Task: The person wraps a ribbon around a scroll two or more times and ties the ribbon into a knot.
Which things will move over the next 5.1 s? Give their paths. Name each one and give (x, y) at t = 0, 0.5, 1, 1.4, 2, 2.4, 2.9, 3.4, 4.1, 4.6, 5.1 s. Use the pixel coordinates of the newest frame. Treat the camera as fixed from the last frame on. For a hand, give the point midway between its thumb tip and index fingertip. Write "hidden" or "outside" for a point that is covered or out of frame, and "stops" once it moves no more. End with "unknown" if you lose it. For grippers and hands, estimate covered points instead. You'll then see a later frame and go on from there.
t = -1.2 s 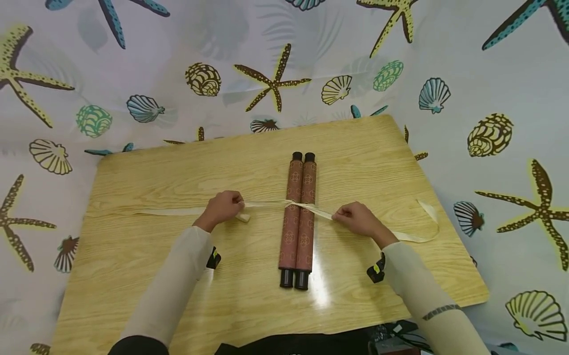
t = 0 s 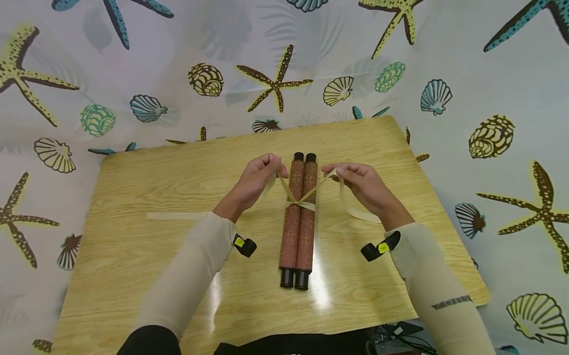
left hand: (282, 165) (292, 163) (302, 160) (298, 156) (305, 157) (301, 159) (302, 157) (302, 160) (306, 171) (307, 175) (303, 172)
right hand: (334, 173) (334, 167) (324, 157) (318, 154) (316, 152) (313, 158) (310, 160) (304, 165) (307, 164) (307, 163) (307, 172)

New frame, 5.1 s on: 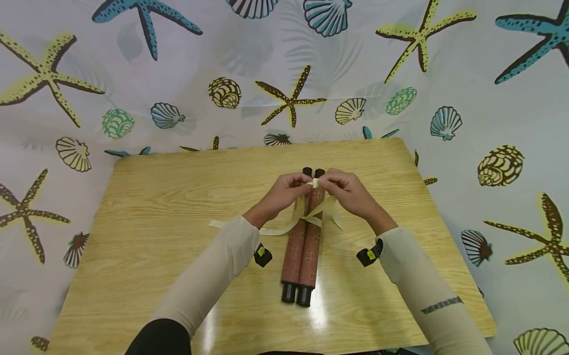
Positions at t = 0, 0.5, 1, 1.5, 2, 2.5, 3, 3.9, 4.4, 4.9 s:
cream ribbon: (309, 217) (310, 217) (306, 214) (311, 215) (309, 213) (308, 211) (308, 210) (307, 206) (309, 204) (313, 204)
left hand: (314, 185) (311, 183) (310, 186) (313, 193) (310, 195) (311, 191) (311, 189) (308, 192) (303, 192) (299, 192)
right hand: (319, 186) (316, 190) (315, 192) (316, 194) (318, 191) (322, 189) (324, 191) (336, 190) (345, 197) (349, 204)

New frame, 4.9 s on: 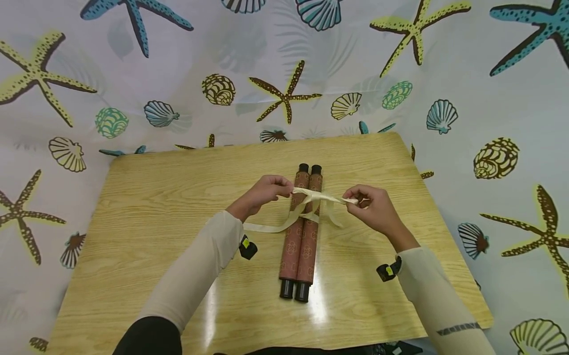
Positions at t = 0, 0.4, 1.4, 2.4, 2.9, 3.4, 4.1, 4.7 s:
cream ribbon: (309, 200) (310, 204) (306, 210) (304, 214) stops
left hand: (295, 188) (287, 192) (268, 192) (253, 198) (248, 199) (244, 202) (239, 205) (238, 207)
right hand: (345, 200) (352, 208) (365, 218) (372, 227) (375, 230) (376, 235) stops

